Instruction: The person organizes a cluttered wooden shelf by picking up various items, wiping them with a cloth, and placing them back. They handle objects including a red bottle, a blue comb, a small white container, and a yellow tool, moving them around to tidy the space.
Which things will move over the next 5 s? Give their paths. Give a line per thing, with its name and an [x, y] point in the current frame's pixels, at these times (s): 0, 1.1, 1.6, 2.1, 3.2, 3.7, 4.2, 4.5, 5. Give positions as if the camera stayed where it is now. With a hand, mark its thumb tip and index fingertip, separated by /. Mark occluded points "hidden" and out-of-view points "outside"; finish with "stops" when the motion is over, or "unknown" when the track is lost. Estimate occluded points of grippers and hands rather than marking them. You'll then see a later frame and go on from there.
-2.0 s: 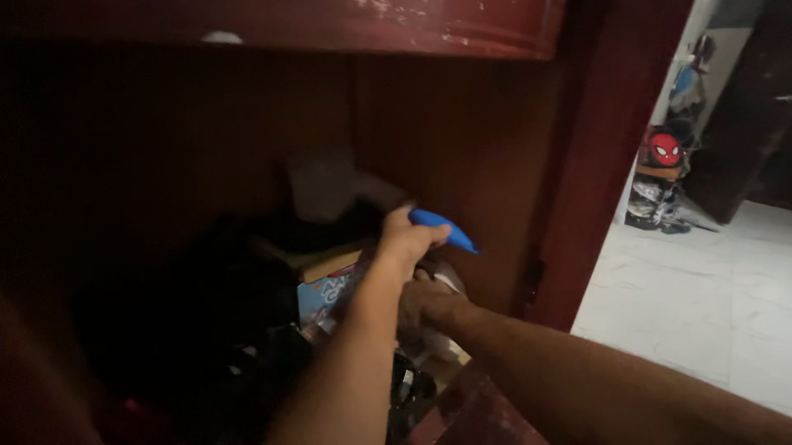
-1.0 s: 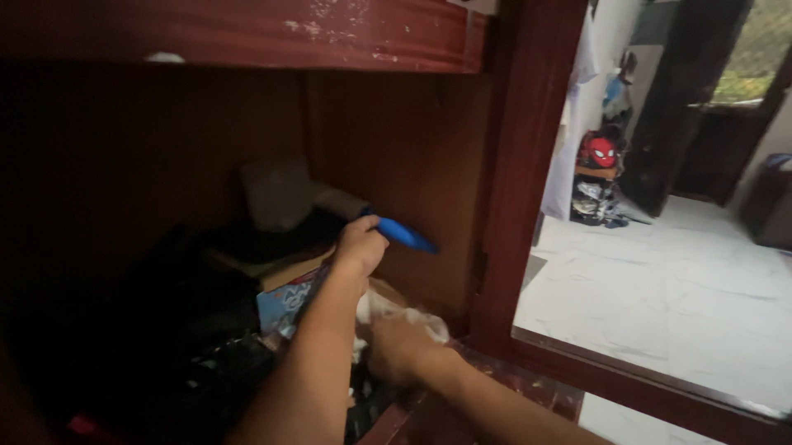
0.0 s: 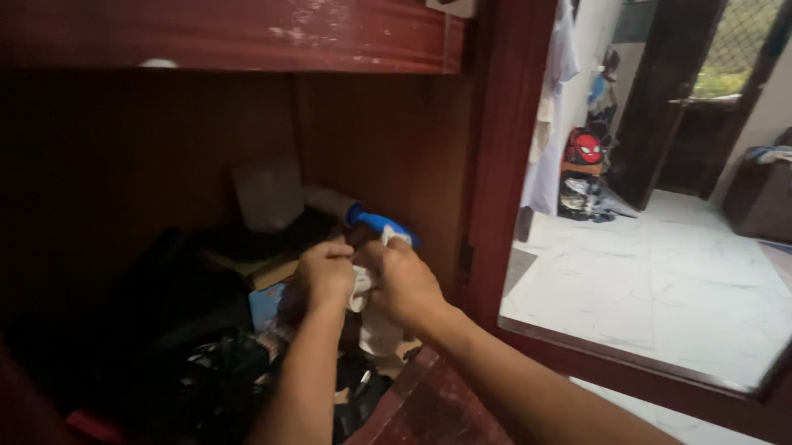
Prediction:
white cloth: [375, 303] [383, 326] [373, 314] [379, 332] [387, 293] [388, 300] [360, 289] [329, 304] [355, 298]
left hand: [341, 263]/[351, 252] [363, 289]/[364, 294] [356, 278]/[358, 284] [348, 276]/[353, 275] [326, 313]/[318, 312] [309, 311]/[311, 297] [294, 302]/[297, 309] [280, 294]/[292, 304] [292, 302]/[286, 293]
right hand: [373, 297]/[364, 265] [394, 334]/[397, 311] [377, 327]/[387, 310] [390, 333]/[397, 322] [393, 303]/[395, 282] [400, 274]/[396, 265] [366, 304]/[367, 273] [344, 345]/[313, 334] [344, 345]/[331, 323]

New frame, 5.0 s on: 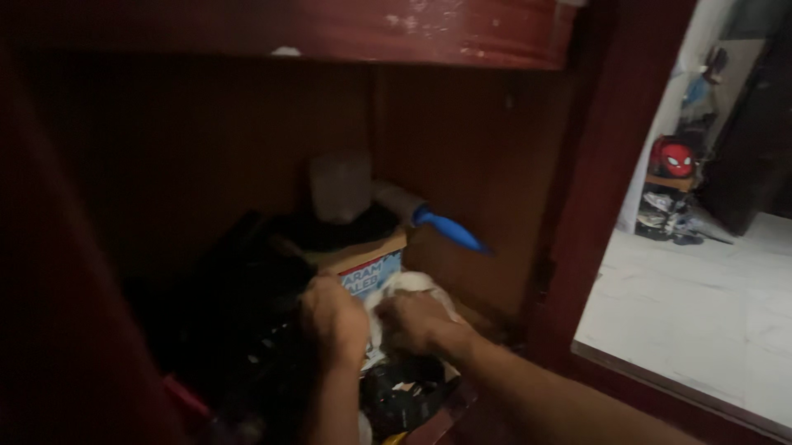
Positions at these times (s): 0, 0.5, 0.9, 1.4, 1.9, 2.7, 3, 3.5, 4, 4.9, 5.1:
white cloth: [406, 297] [409, 302] [450, 315] [462, 334] [557, 424] outside outside stops
black wristwatch: hidden hidden hidden hidden [389, 409] [392, 403] [387, 402] [384, 402] [392, 397] [371, 330] [361, 329]
dark watch with thin strap: hidden hidden hidden hidden hidden [427, 402] [422, 396] [414, 386] [452, 331] [471, 337] [471, 337]
left hand: [344, 295]/[339, 285] [348, 295]/[342, 281] [349, 294]/[348, 276] [442, 367]/[426, 360] [386, 337]/[358, 337] [409, 353]/[365, 335] [397, 354]/[364, 333] [395, 365]/[386, 351] [407, 357]/[364, 330] [396, 352]/[350, 304] [386, 347]/[333, 294]
right hand: [393, 344]/[380, 320] [397, 328]/[392, 311] [436, 317]/[431, 306] [462, 349]/[462, 334] [535, 322]/[523, 311] [518, 405]/[535, 393] [431, 404]/[447, 380] [419, 417]/[429, 392] [480, 322]/[477, 323] [412, 417]/[416, 398] [408, 409]/[418, 397]

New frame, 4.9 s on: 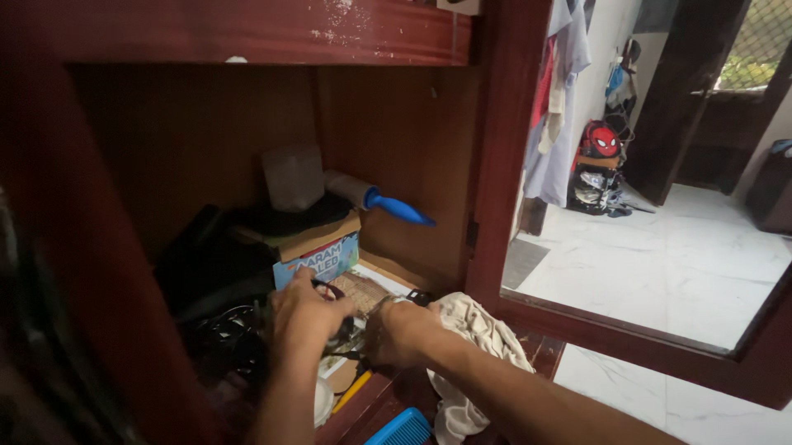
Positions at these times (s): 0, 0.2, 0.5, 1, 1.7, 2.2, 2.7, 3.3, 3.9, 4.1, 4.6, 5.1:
yellow tool: [351, 389] [351, 389] [351, 389] [351, 389] [351, 389] [351, 389] [351, 389] [351, 389] [371, 340] [377, 324] [392, 287] [397, 269]
black wristwatch: [329, 297] [320, 297] [333, 289] [421, 258] [423, 265] [418, 250] [376, 238] [403, 265] [396, 260] [383, 246] stops
left hand: [352, 312]/[309, 278] [342, 309]/[293, 269] [356, 304]/[306, 262] [433, 287]/[403, 232] [436, 270]/[397, 228] [420, 268]/[403, 235] [393, 242]/[372, 217] [394, 265]/[372, 227] [401, 296]/[387, 262] [392, 303]/[389, 283] [363, 292]/[369, 286] [387, 294]/[387, 281]
right hand: [368, 364]/[372, 351] [366, 362]/[375, 353] [373, 355]/[376, 342] [443, 315]/[437, 308] [445, 304]/[438, 299] [448, 313]/[440, 308] [446, 319]/[433, 315] [412, 340]/[398, 333] [364, 389]/[365, 380] [365, 379]/[366, 371] [408, 279]/[404, 289] [416, 267]/[407, 277]

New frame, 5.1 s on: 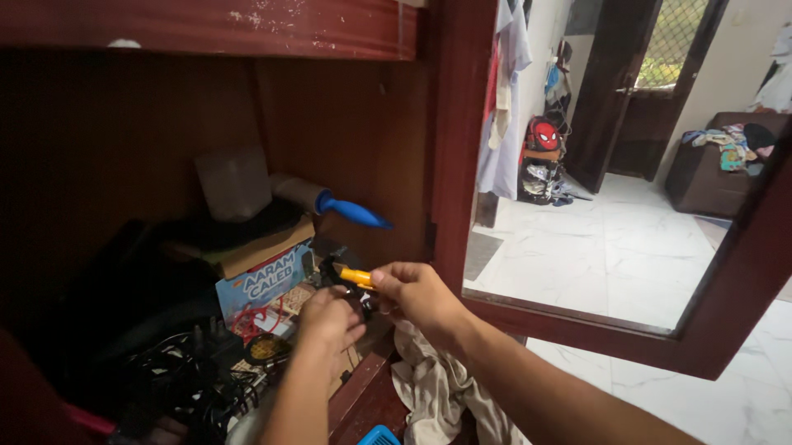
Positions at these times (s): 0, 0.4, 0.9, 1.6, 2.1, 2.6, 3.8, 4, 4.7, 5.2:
yellow tool: [356, 277] [347, 274] [349, 271] [359, 260] [365, 275] [365, 279] [361, 271] stops
black wristwatch: [334, 265] [334, 265] [334, 265] [334, 265] [334, 265] [327, 258] [320, 273] stops
left hand: [347, 303]/[347, 289] [326, 271]/[335, 276] [365, 269]/[375, 277] [368, 267]/[347, 264] [359, 264]/[347, 267] [361, 290]/[350, 271] [358, 343]/[341, 331] [360, 332]/[344, 327] [307, 268]/[305, 267] [313, 271]/[312, 271]
right hand: [376, 274]/[367, 285] [369, 275]/[356, 279] [369, 285]/[374, 279] [371, 303]/[369, 285] [380, 298]/[374, 278] [381, 299]/[372, 279] [382, 293]/[378, 288] [371, 275]/[371, 275] [377, 290]/[354, 248] [369, 285]/[373, 267]

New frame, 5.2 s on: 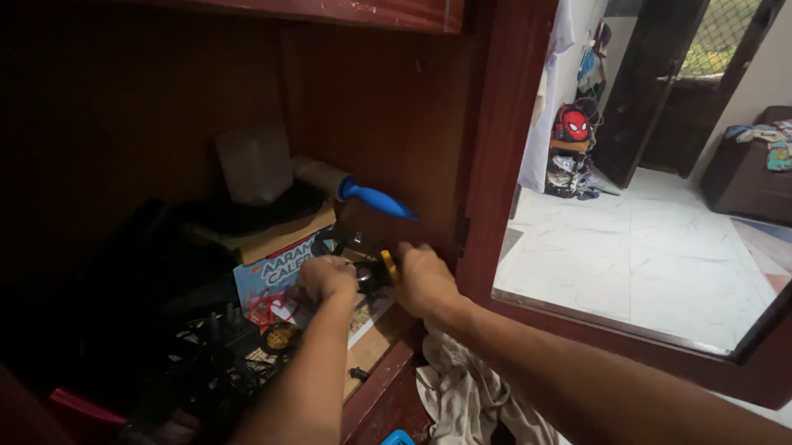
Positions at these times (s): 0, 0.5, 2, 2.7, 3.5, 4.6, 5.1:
left hand: [332, 260]/[332, 259] [327, 271]/[340, 255] [288, 312]/[291, 306] [318, 277]/[309, 280] [346, 297]/[348, 276] [304, 384]/[310, 384] [327, 288]/[306, 280]
right hand: [393, 279]/[398, 260] [375, 324]/[385, 292] [317, 326]/[324, 325] [356, 303]/[351, 300] [344, 338]/[344, 327] [313, 308]/[318, 302] [432, 382]/[422, 327]

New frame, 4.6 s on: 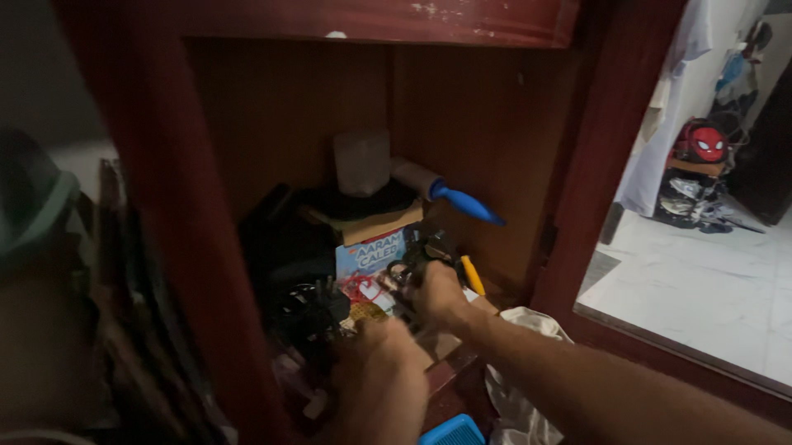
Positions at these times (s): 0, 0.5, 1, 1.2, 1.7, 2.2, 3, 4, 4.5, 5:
white cloth: [526, 377] [540, 391] [489, 326] [503, 334] [509, 348] [446, 376] [447, 392] [496, 325] [430, 393] [462, 390]
left hand: [400, 346]/[403, 349] [420, 274]/[403, 265] [420, 266]/[411, 246] [422, 265]/[417, 250] [406, 268]/[411, 253] [402, 267]/[406, 253] [408, 275]/[410, 259] [455, 342]/[454, 334] [398, 286]/[405, 280] [414, 290]/[423, 285]
right hand: [406, 291]/[410, 287] [512, 374]/[506, 324] [470, 291]/[473, 277] [460, 336]/[467, 319] [430, 353]/[441, 332] [418, 340]/[420, 323] [417, 347]/[421, 330] [499, 273]/[501, 253] [405, 354]/[412, 341] [425, 367]/[422, 342]

